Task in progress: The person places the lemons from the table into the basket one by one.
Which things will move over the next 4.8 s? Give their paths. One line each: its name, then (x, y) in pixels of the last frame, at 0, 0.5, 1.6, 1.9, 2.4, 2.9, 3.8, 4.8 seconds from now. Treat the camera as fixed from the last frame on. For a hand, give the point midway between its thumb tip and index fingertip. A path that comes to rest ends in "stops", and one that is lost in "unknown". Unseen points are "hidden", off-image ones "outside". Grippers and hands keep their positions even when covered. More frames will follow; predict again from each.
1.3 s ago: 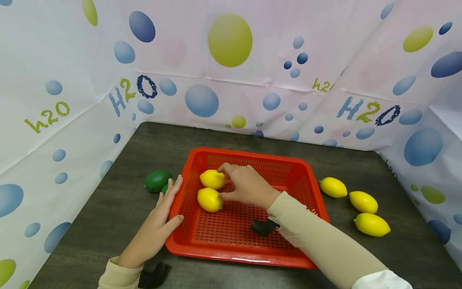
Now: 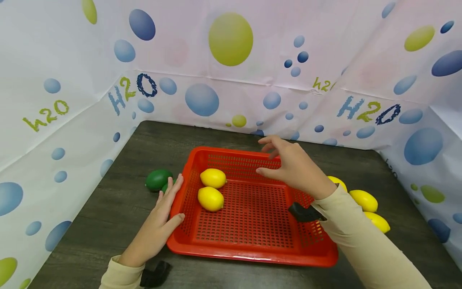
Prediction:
right hand: (258, 157) (270, 161) (308, 167) (322, 165) (332, 171) (341, 179) (338, 193) (327, 203)

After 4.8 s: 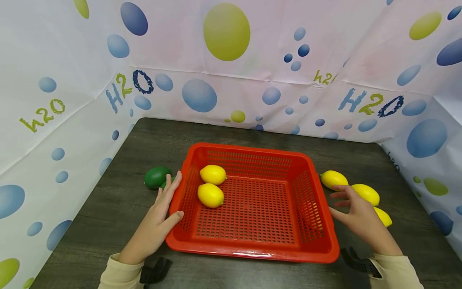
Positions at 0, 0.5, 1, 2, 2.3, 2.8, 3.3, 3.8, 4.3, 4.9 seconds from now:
yellow lemon: hidden hidden hidden (330, 213) (330, 209) (333, 205) (340, 194) (341, 190) (340, 186) (340, 185)
right hand: (328, 198) (320, 201) (318, 205) (321, 209) (323, 206) (330, 203) (340, 193) (341, 188) (338, 184) (338, 182)

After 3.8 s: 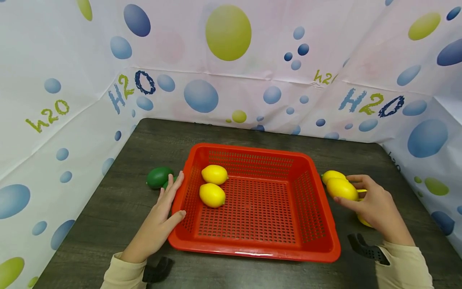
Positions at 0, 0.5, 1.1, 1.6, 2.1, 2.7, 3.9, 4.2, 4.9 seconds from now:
yellow lemon: (342, 190) (341, 186) (341, 184) (336, 180) (335, 180) (323, 172) (292, 171) (284, 173) (269, 176)
right hand: (342, 188) (339, 184) (339, 182) (334, 179) (333, 179) (321, 172) (290, 172) (282, 174) (267, 177)

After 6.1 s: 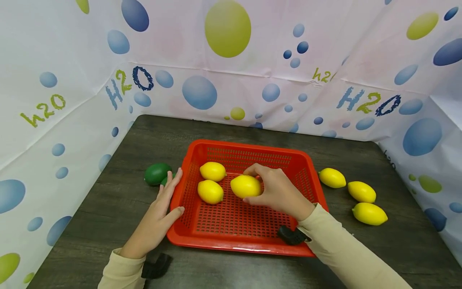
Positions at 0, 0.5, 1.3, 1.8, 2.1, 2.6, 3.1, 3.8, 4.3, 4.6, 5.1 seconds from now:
yellow lemon: (246, 187) (236, 193) (231, 202) (228, 203) (227, 203) (226, 205) (224, 208) (214, 215) (209, 219) (207, 221) (205, 218)
right hand: (243, 189) (233, 195) (228, 204) (226, 204) (225, 205) (224, 207) (224, 210) (221, 212) (219, 214) (218, 215) (215, 217)

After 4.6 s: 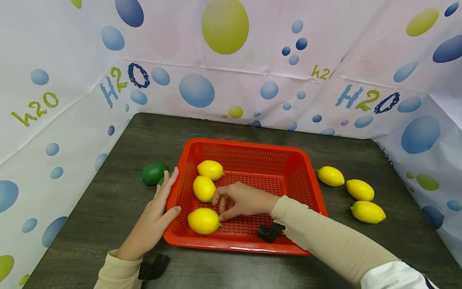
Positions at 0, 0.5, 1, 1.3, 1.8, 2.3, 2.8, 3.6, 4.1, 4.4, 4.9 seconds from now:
right hand: (215, 214) (213, 216) (214, 203) (231, 186) (276, 173) (316, 176) (333, 181) (346, 193) (355, 200) (358, 201) (366, 208)

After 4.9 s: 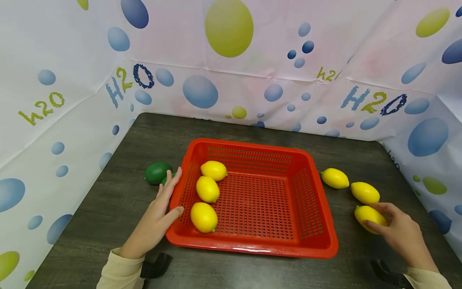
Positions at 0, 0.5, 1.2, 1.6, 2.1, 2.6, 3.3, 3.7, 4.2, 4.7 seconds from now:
yellow lemon: (370, 219) (370, 219) (368, 219) (367, 206) (360, 184) (347, 168) (317, 162) (296, 163) (283, 158) (266, 161)
right hand: (371, 211) (376, 220) (370, 220) (373, 205) (364, 185) (348, 168) (320, 162) (299, 163) (283, 159) (268, 160)

